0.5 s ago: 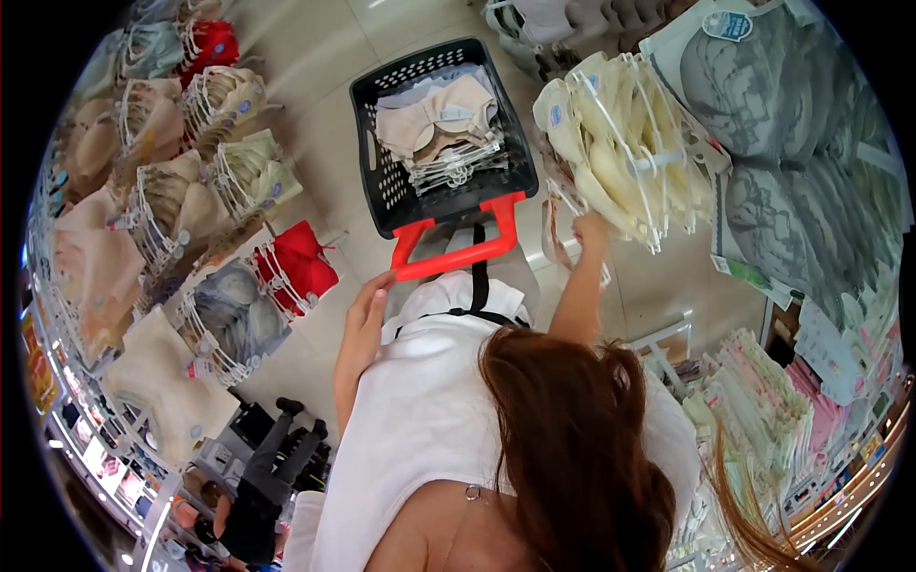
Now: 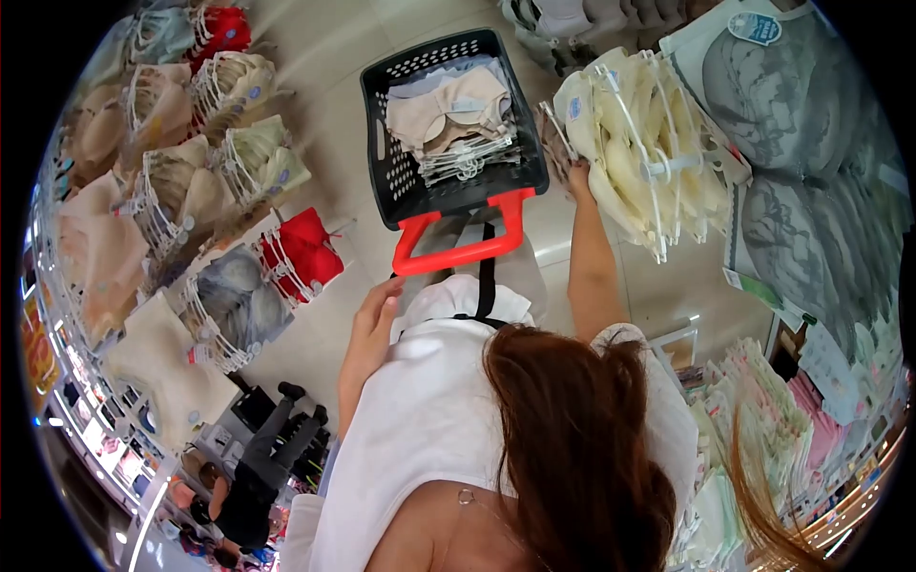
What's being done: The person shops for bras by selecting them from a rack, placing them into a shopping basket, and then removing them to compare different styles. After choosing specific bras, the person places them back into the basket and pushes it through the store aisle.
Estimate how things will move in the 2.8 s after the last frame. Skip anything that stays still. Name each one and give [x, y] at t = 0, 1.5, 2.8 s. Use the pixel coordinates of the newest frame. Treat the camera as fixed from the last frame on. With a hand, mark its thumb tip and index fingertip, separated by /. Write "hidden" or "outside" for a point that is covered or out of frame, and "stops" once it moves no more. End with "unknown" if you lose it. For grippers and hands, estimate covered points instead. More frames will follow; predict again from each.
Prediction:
black shopping basket with red handle: [452, 139] [437, 134] [327, 27]
left hand: [394, 297]/[402, 282] [428, 263]/[420, 248] [337, 87]/[343, 95]
right hand: [571, 158]/[569, 156] [472, 212]/[484, 224] [384, 24]/[395, 32]

